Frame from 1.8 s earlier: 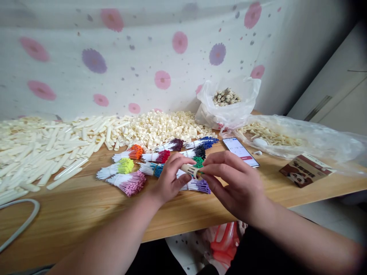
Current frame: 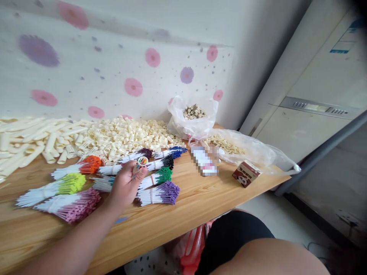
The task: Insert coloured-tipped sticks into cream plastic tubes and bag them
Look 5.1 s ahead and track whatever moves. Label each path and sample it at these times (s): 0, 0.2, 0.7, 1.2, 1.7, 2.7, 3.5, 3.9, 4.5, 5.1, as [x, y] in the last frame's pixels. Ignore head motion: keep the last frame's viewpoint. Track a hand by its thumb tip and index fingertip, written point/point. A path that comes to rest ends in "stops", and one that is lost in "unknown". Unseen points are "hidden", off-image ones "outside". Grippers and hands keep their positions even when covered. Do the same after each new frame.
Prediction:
cream slotted pen tube: [139, 166] [134, 163] [149, 166] [157, 165] [153, 165] [155, 168] [153, 177] [154, 178] [159, 175] [158, 167]
black-tipped stick: hidden hidden hidden hidden [174, 158] [161, 182] [169, 177] [164, 178] [166, 177] hidden
left hand: [145, 167]/[142, 172] [142, 167]/[142, 171] [152, 170]/[153, 173] [160, 170]/[163, 162] [160, 166]/[160, 162] [167, 176]/[165, 182] [164, 175]/[163, 179] [164, 177]/[163, 179] [159, 181]/[166, 168] [159, 171]/[157, 162]

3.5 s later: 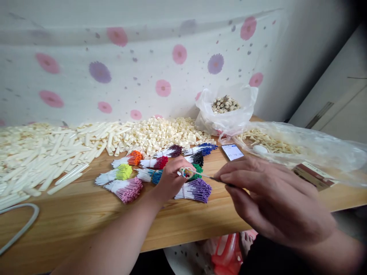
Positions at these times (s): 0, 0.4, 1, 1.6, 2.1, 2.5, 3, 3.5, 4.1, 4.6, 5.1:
cream slotted pen tube: [185, 173] [186, 174] [192, 171] [190, 164] [194, 167] [192, 165] [177, 155] [179, 154] [178, 155] [188, 165] [180, 162]
blue-tipped stick: hidden hidden hidden hidden hidden hidden hidden hidden [210, 146] [193, 176] [187, 180]
left hand: [196, 172]/[194, 175] [196, 174]/[195, 176] [192, 178]/[198, 165] [191, 167]/[188, 159] [194, 171]/[191, 160] [192, 167]/[189, 160] [180, 155]/[184, 157] [181, 156]/[183, 160] [182, 156]/[184, 157] [198, 174]/[194, 180] [196, 170]/[194, 176]
right hand: [229, 187]/[214, 191] [209, 183]/[202, 183] [209, 177]/[206, 179] [205, 169]/[199, 167] [205, 168]/[208, 173] [206, 165]/[204, 172] [209, 148]/[206, 148] [217, 148]/[216, 149] [225, 143]/[222, 144] [206, 164]/[199, 161] [200, 168]/[195, 165]

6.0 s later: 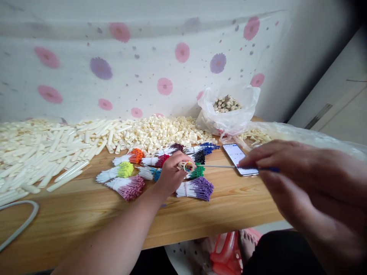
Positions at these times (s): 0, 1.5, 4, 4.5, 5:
cream slotted pen tube: [185, 166] [193, 165] [188, 156] [190, 156] [191, 156]
blue-tipped stick: [232, 167] [200, 167] hidden hidden hidden
left hand: [194, 165]/[193, 167] [194, 171]/[197, 161] [184, 159]/[188, 164] [187, 158]/[188, 165] [187, 159]/[189, 164]
right hand: [260, 173]/[254, 170] [207, 168]/[203, 170] [248, 139]/[251, 137] [248, 138]/[251, 135] [243, 136]/[247, 133]

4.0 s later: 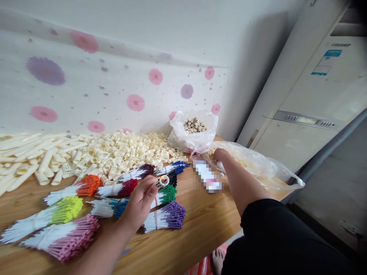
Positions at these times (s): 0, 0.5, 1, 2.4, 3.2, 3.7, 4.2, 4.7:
cream slotted pen tube: [161, 183] [163, 182] [164, 182] [149, 190] [158, 198] stops
cream plunger cap: hidden hidden hidden [175, 185] [178, 195] stops
left hand: [156, 186]/[160, 190] [160, 186]/[161, 192] [160, 187]/[162, 190] [171, 192]/[170, 192] [173, 197]/[169, 207] stops
right hand: [213, 157]/[215, 155] [213, 156]/[216, 153] [210, 154]/[212, 152] [182, 185]/[180, 186] [181, 187]/[182, 191] [182, 190]/[183, 191] [182, 191]/[184, 194] [183, 192]/[184, 194]

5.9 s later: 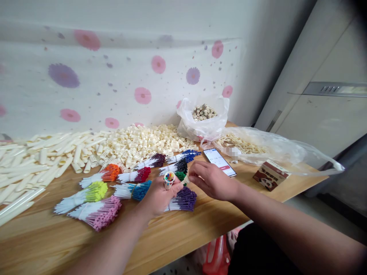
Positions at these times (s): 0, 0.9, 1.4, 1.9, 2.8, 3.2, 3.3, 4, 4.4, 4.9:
cream slotted pen tube: [169, 181] [174, 184] [175, 187] [179, 184] [174, 180] [200, 117] [204, 103] hidden hidden hidden
cream plunger cap: [186, 180] [186, 185] [182, 187] [185, 172] [178, 168] [215, 112] [218, 97] hidden hidden hidden
left hand: [182, 184]/[177, 193] [178, 183]/[179, 189] [176, 187]/[177, 192] [192, 187]/[185, 193] [187, 187]/[180, 194] [165, 166]/[166, 167] [163, 166]/[164, 167] [170, 172]/[171, 179] [159, 195]/[163, 200] outside/[9, 219]
right hand: [190, 177]/[193, 182] [196, 188]/[195, 189] [192, 189]/[184, 191] [191, 169]/[188, 171] [186, 172]/[177, 163] [214, 109]/[213, 111] [219, 99]/[218, 101] [204, 121]/[206, 118] [149, 148]/[150, 143] [150, 142]/[147, 138]

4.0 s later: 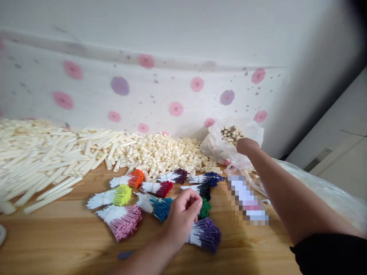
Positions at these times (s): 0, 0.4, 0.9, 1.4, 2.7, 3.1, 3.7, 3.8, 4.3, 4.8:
plain cream pen barrel: hidden [3, 217] [22, 209] [69, 210] outside outside outside outside outside outside
cream slotted top piece: hidden hidden hidden [255, 235] outside outside outside outside outside hidden
left hand: [201, 199]/[199, 205] [197, 229]/[199, 236] [46, 204]/[55, 198] [84, 198]/[87, 189] outside outside outside outside outside outside
right hand: [234, 144]/[237, 141] [174, 160]/[176, 155] [177, 154]/[174, 149] [251, 242]/[244, 225] outside/[227, 256] [273, 265]/[230, 215] [279, 270]/[233, 215] [279, 265]/[233, 213] outside/[243, 233] [224, 266]/[228, 269]

